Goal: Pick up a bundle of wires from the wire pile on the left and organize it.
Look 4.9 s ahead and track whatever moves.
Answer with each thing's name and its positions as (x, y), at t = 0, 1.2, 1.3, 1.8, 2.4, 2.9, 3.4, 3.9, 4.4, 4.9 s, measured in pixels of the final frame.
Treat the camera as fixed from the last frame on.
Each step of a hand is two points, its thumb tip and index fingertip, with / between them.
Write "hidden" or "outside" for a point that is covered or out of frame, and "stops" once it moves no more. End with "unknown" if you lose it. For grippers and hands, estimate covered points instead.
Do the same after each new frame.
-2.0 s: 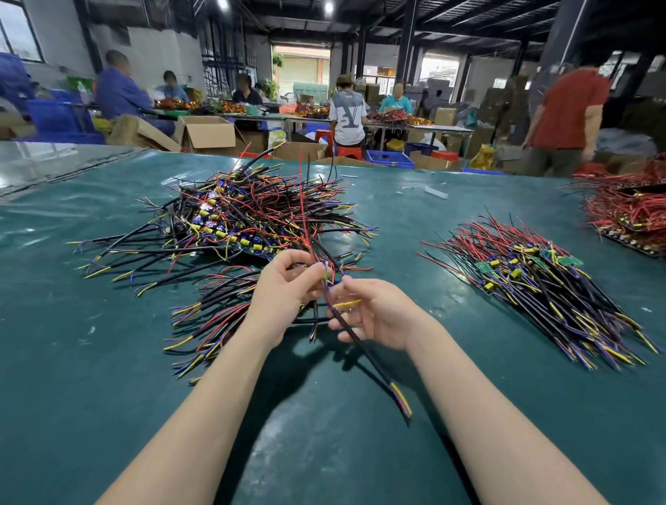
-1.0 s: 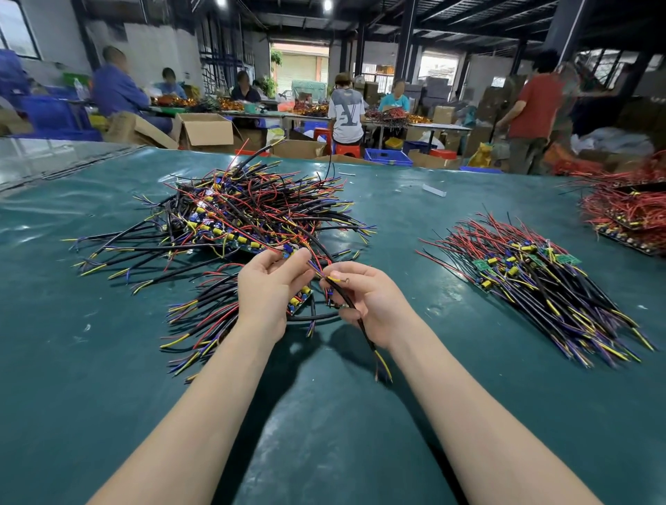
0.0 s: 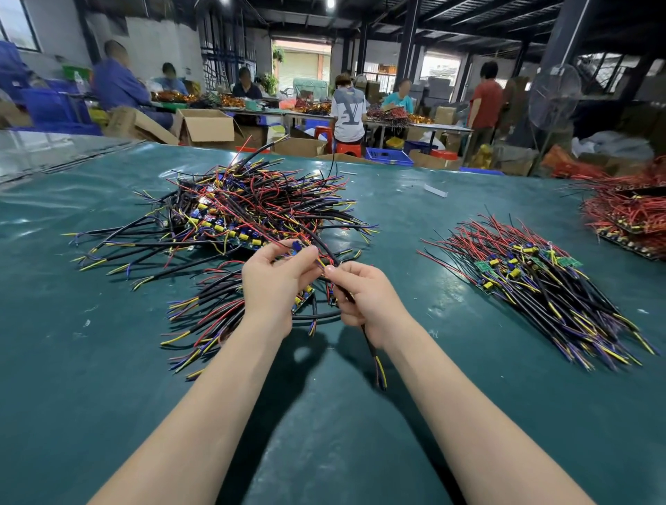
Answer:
small circuit board with black cable and red and black leads: (297, 248) (265, 237) (264, 229) (227, 228) (231, 240) (329, 258) (345, 277) stops
left hand: (315, 248)/(302, 244) (291, 250)/(292, 245) (284, 246)/(289, 243) (249, 236)/(250, 236) (229, 239)/(242, 240) (324, 263)/(339, 278) (329, 288)/(342, 285) (335, 299)/(337, 295) (339, 282)/(338, 294) (338, 280)/(346, 289)
right hand: (322, 268)/(339, 282) (324, 296)/(316, 310) (316, 295)/(307, 312) (295, 293)/(306, 318) (262, 338)/(277, 356) (337, 261)/(324, 270) (342, 277)/(340, 269) (339, 290)/(343, 267) (339, 273)/(343, 274) (341, 266)/(344, 272)

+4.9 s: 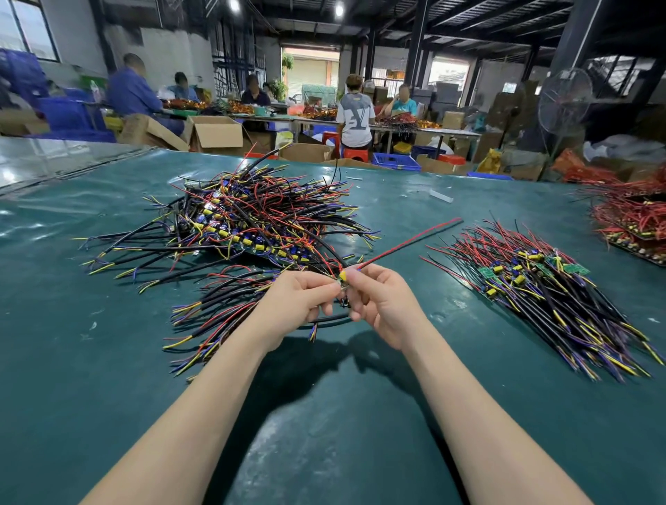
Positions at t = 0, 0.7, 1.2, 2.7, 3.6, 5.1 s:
small circuit board with black cable and red and black leads: (344, 278) (352, 284) (349, 289) (426, 261) (376, 277) (356, 280)
left hand: (338, 285)/(345, 294) (349, 289)/(354, 310) (339, 295)/(345, 312) (309, 257)/(311, 277) (367, 293)/(371, 311) (354, 293)/(357, 310)
right hand: (341, 271)/(344, 277) (349, 270)/(352, 276) (353, 274)/(357, 266) (426, 254)/(427, 248) (368, 271)/(366, 265) (358, 266)/(352, 274)

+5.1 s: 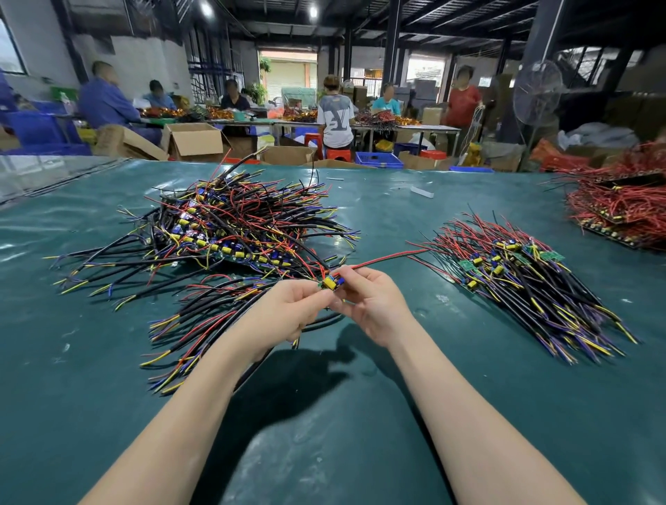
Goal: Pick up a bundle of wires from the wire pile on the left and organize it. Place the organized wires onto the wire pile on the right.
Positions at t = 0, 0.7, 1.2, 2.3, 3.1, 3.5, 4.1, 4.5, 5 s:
small circuit board with black cable and red and black leads: (332, 281) (335, 297) (337, 305) (402, 224) hidden hidden hidden hidden hidden
small circuit board with black cable and red and black leads: (326, 291) (326, 291) (326, 291) (326, 291) (329, 295) (349, 270) (302, 290) (315, 297) (310, 296)
left hand: (330, 295)/(334, 311) (331, 305)/(341, 324) (332, 318)/(343, 337) (305, 297)/(319, 295) (316, 314)/(321, 293) (324, 311)/(310, 320) (309, 278)/(323, 295) (321, 305)/(320, 301) (332, 297)/(326, 297)
right hand: (334, 267)/(328, 276) (395, 254)/(393, 263) (434, 265)/(436, 272) (422, 249)/(425, 255) (340, 293)/(337, 298) (370, 268)/(374, 265) (331, 283)/(329, 292) (332, 277)/(330, 283) (325, 288)/(323, 288)

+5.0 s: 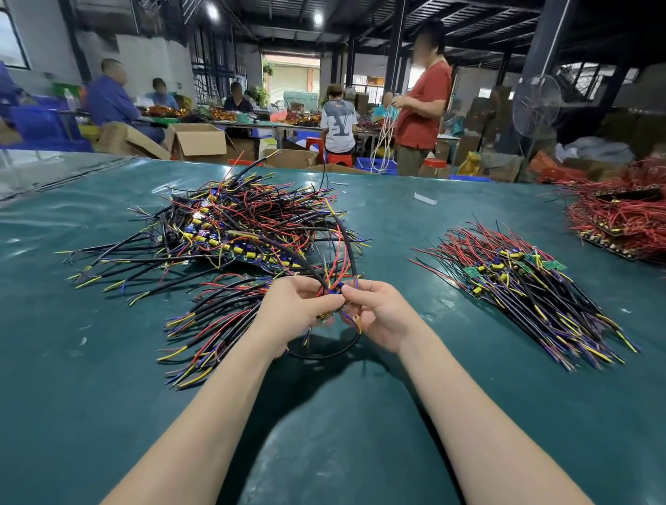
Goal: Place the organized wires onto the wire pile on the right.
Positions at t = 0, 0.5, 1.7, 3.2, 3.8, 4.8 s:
small circuit board with black cable and red and black leads: (335, 295) (330, 295) (320, 294) (328, 298) (330, 311) (329, 320)
left hand: (342, 299)/(335, 299) (340, 296)/(326, 276) (320, 280)/(313, 283) (331, 293)/(333, 291) (333, 304)/(335, 300) (332, 310)/(349, 309)
right hand: (335, 289)/(333, 289) (331, 285)/(333, 289) (318, 284)/(319, 282) (347, 279)/(352, 275) (405, 271)/(410, 270) (350, 280)/(349, 276)

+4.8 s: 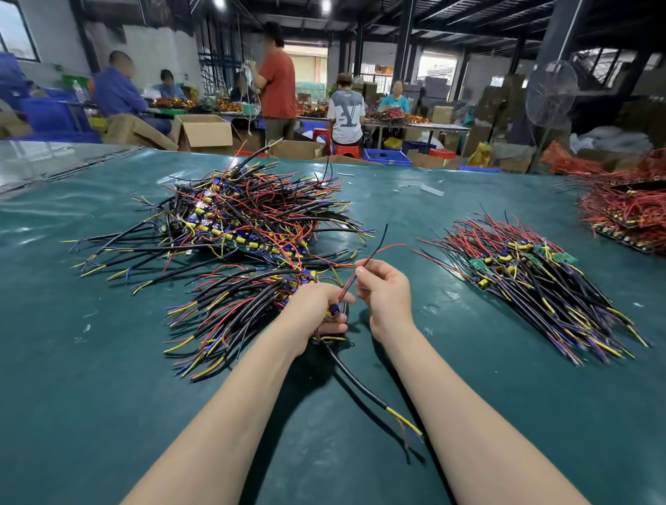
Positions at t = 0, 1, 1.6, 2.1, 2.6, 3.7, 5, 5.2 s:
small circuit board with black cable and red and black leads: (333, 309) (336, 308) (328, 292) (334, 305) (329, 303) (334, 302) (352, 310) (350, 300)
left hand: (338, 300)/(355, 299) (348, 294)/(365, 298) (340, 281)/(354, 285) (354, 291)/(367, 299) (344, 293)/(353, 300) (345, 285)/(360, 290) (364, 318)/(376, 302) (365, 304)/(374, 291)
right hand: (356, 270)/(355, 266) (388, 257)/(388, 255) (343, 266)/(343, 260) (390, 254)/(387, 253) (396, 247)/(397, 246) (337, 272)/(344, 285) (404, 256)/(414, 255) (412, 255)/(421, 252)

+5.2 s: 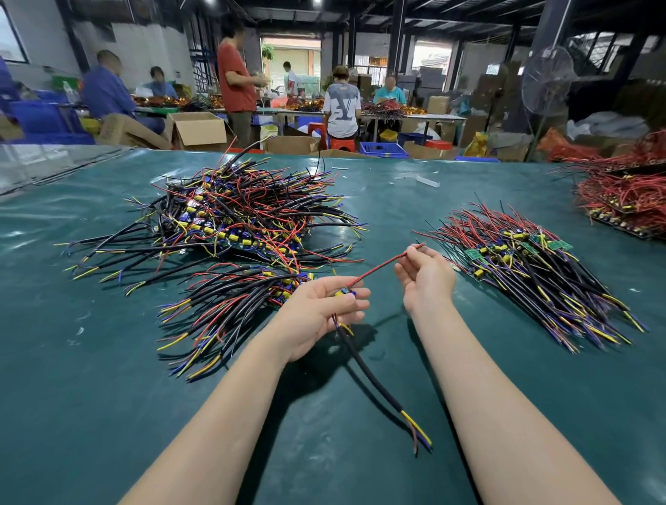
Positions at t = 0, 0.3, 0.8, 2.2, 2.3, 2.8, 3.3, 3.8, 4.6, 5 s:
small circuit board with black cable and red and black leads: (342, 295) (345, 296) (336, 284) (349, 296) (347, 297) (360, 303) (338, 280) (330, 295) (285, 274) (298, 275)
left hand: (356, 299)/(365, 285) (354, 303)/(360, 288) (345, 288)/(342, 276) (355, 305)/(357, 293) (354, 307)/(356, 294) (363, 314)/(367, 300) (340, 286)/(339, 277) (337, 287)/(334, 290) (272, 238)/(292, 244) (307, 255)/(313, 265)
right hand: (404, 248)/(412, 244) (412, 250)/(415, 251) (390, 242)/(382, 254) (403, 243)/(406, 246) (400, 242)/(410, 240) (414, 247)/(416, 250) (337, 265)/(332, 266) (362, 248)/(359, 254) (307, 281)/(327, 301) (315, 292)/(315, 299)

